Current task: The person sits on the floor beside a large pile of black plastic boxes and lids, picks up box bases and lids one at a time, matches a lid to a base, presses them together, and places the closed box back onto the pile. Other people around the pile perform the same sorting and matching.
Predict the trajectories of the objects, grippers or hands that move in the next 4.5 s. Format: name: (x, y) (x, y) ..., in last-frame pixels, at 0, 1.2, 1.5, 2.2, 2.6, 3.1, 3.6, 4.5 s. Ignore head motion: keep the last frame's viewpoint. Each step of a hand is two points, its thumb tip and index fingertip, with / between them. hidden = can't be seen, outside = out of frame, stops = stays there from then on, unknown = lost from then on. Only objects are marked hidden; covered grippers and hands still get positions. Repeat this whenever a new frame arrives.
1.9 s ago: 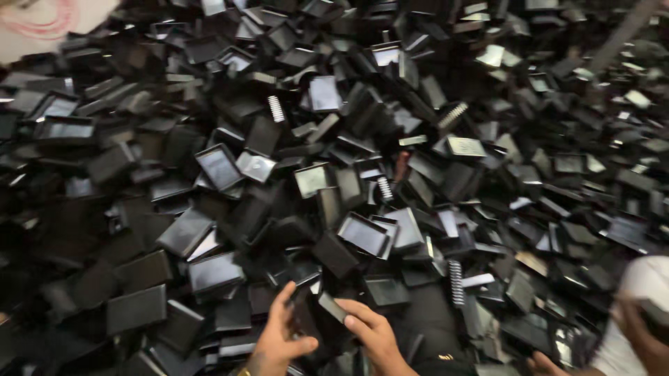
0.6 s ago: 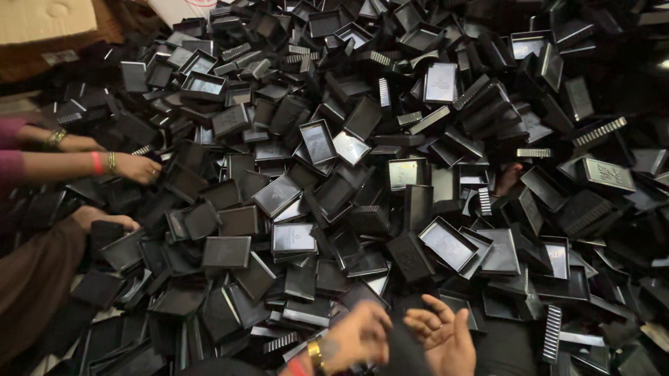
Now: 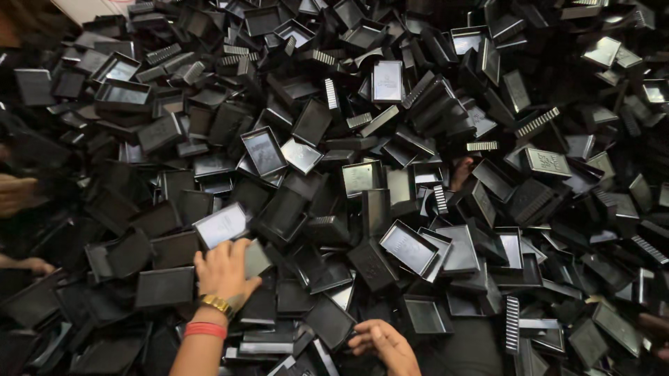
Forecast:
black plastic box base: hidden (319, 271) (308, 300) (338, 319) (341, 334) (350, 325) hidden hidden
black plastic box lid: (329, 322) (341, 351) (341, 358) (362, 332) (356, 334) (353, 317) hidden hidden
left hand: (253, 276)/(245, 240) (304, 287)/(297, 258) (290, 302)/(289, 275) (342, 355)/(343, 288) (356, 366)/(356, 303) (348, 316)/(336, 303) (334, 374)/(347, 348) (350, 267)/(351, 254)
right hand: (377, 328)/(360, 330) (356, 354)/(346, 325) (351, 370)/(344, 333) (375, 351)/(367, 322) (365, 358)/(357, 330) (367, 344)/(374, 313) (410, 302)/(382, 304) (420, 310)/(386, 290)

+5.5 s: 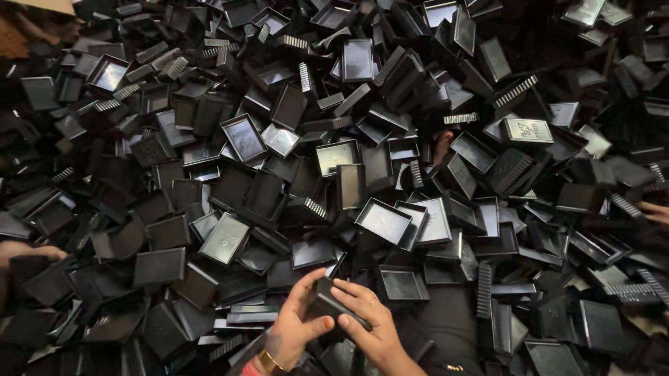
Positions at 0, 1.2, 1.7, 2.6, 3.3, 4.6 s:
black plastic box lid: hidden hidden (353, 294) (334, 296) (329, 298) hidden
black plastic box base: hidden hidden (312, 254) (318, 302) (325, 305) hidden
left hand: (331, 325)/(321, 274) (233, 249)/(206, 224) (307, 257)/(297, 226) (330, 325)/(312, 268) (311, 300)/(311, 279) (288, 267)/(301, 249)
right hand: (343, 319)/(336, 291) (353, 294)/(336, 292) (340, 317)/(359, 275) (342, 310)/(338, 281) (341, 325)/(347, 283) (365, 296)/(349, 313)

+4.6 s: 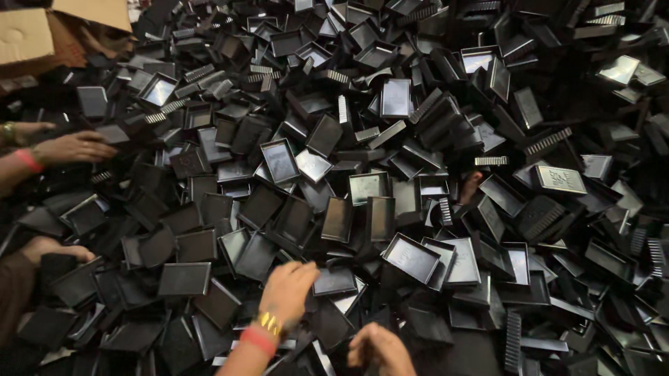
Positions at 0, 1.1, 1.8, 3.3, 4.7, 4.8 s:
black plastic box base: hidden (237, 257) (289, 311) (339, 342) hidden hidden
left hand: (303, 290)/(317, 274) (277, 278)/(266, 266) (276, 319)/(262, 284) (317, 338)/(321, 314) (336, 294)/(331, 275) (368, 331)/(361, 302)
right hand: (377, 329)/(359, 345) (355, 341)/(343, 312) outside/(364, 355) outside/(355, 332) (396, 336)/(382, 303) (395, 340)/(393, 295)

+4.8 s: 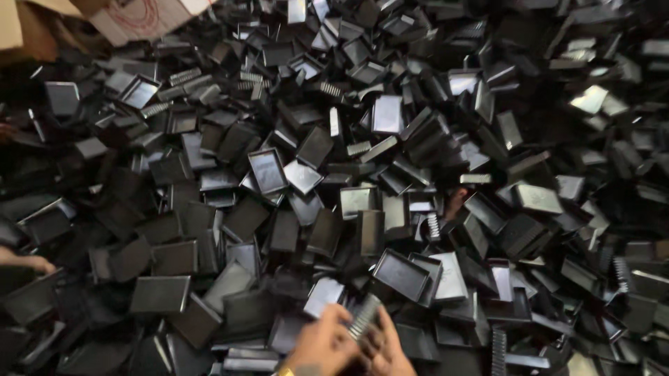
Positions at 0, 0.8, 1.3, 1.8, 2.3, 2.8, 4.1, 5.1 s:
black ribbed box lid: (364, 317) (368, 331) (367, 338) (352, 346) outside hidden hidden hidden
black plastic box base: hidden (335, 330) (340, 348) (343, 351) outside hidden hidden hidden
left hand: (350, 346)/(344, 317) (318, 333)/(318, 308) (338, 344)/(329, 300) (337, 330)/(335, 322) (354, 358)/(349, 353) (249, 308)/(247, 272) (350, 363)/(330, 317) (301, 330)/(284, 292)
right hand: (377, 355)/(375, 309) (371, 353)/(364, 318) (367, 358)/(365, 321) outside/(359, 330) (403, 336)/(387, 317) (400, 351)/(406, 322) (359, 370)/(361, 330) (390, 316)/(398, 295)

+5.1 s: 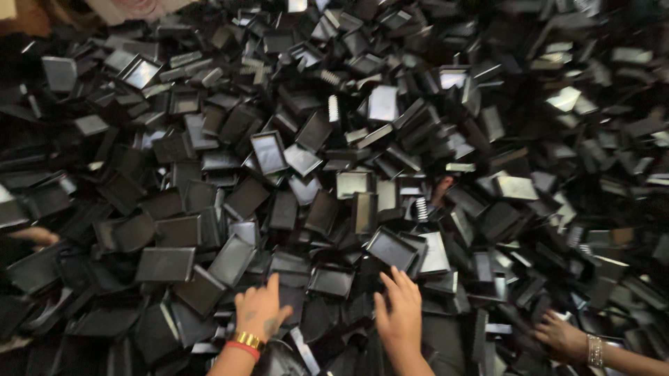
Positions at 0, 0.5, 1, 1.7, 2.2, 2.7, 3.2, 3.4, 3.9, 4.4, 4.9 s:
black plastic box base: hidden hidden (328, 297) (327, 313) (326, 324) (316, 336) hidden hidden hidden hidden hidden
black ribbed box lid: hidden hidden (392, 302) (372, 293) (337, 316) (325, 329) hidden hidden hidden hidden hidden
black plastic box base: hidden hidden hidden hidden hidden hidden (383, 327) (390, 321) (319, 334) (316, 313) (313, 329)
black ribbed box lid: hidden (401, 251) (401, 251) (401, 251) (401, 251) (401, 251) (401, 251) (401, 251) (401, 251) (369, 317) (327, 329)
left hand: (292, 310)/(276, 273) (325, 305)/(335, 280) (333, 305)/(321, 269) (322, 308)/(317, 285) (324, 313)/(312, 285) (324, 325)/(303, 292) outside/(362, 350) (344, 322)/(336, 293) (303, 293)/(320, 291) (300, 293)/(319, 289) (290, 310)/(310, 303)
right hand: (377, 296)/(385, 277) (372, 297)/(376, 269) (412, 298)/(412, 289) (370, 315)/(397, 278) (345, 341)/(345, 311) (330, 364)/(329, 342) (400, 325)/(396, 305) (414, 313)/(406, 300) (387, 307)/(381, 291) (391, 312)/(383, 315) (320, 352)/(336, 314)

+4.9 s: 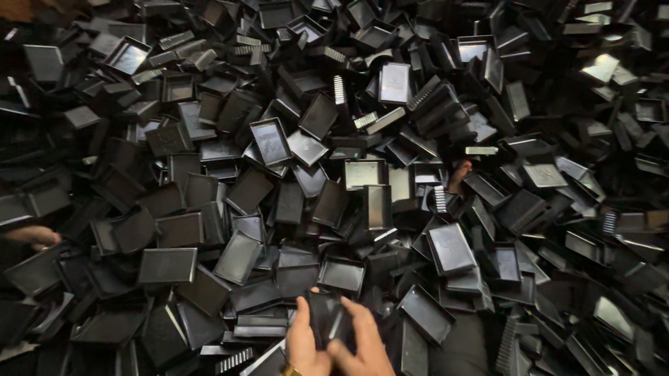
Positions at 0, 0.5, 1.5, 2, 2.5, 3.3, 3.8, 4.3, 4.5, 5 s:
black plastic box base: (324, 319) (338, 314) hidden hidden hidden hidden hidden hidden hidden hidden
black ribbed box lid: (338, 322) (351, 306) hidden hidden hidden hidden hidden hidden hidden hidden
black ribbed box base: hidden hidden hidden hidden (304, 293) (303, 286) (317, 300) (333, 312) (345, 310) (363, 313)
black ribbed box lid: hidden hidden hidden (382, 291) (359, 300) (324, 313) (333, 300) (334, 305) (349, 299) (363, 303)
left hand: (300, 299)/(321, 292) (332, 314)/(318, 283) outside/(385, 371) (320, 326)/(332, 305) (311, 299)/(296, 259) (290, 289)/(296, 267) (320, 318)/(314, 273) (325, 313)/(316, 289) (341, 321)/(329, 297) (359, 318)/(337, 280)
right hand: (331, 343)/(347, 304) (356, 321)/(352, 295) (415, 289)/(406, 286) (377, 296)/(387, 289) (350, 328)/(350, 303) (330, 340)/(333, 307) (345, 331)/(346, 304) (345, 325)/(360, 290) (374, 307)/(371, 288) (431, 293)/(398, 299)

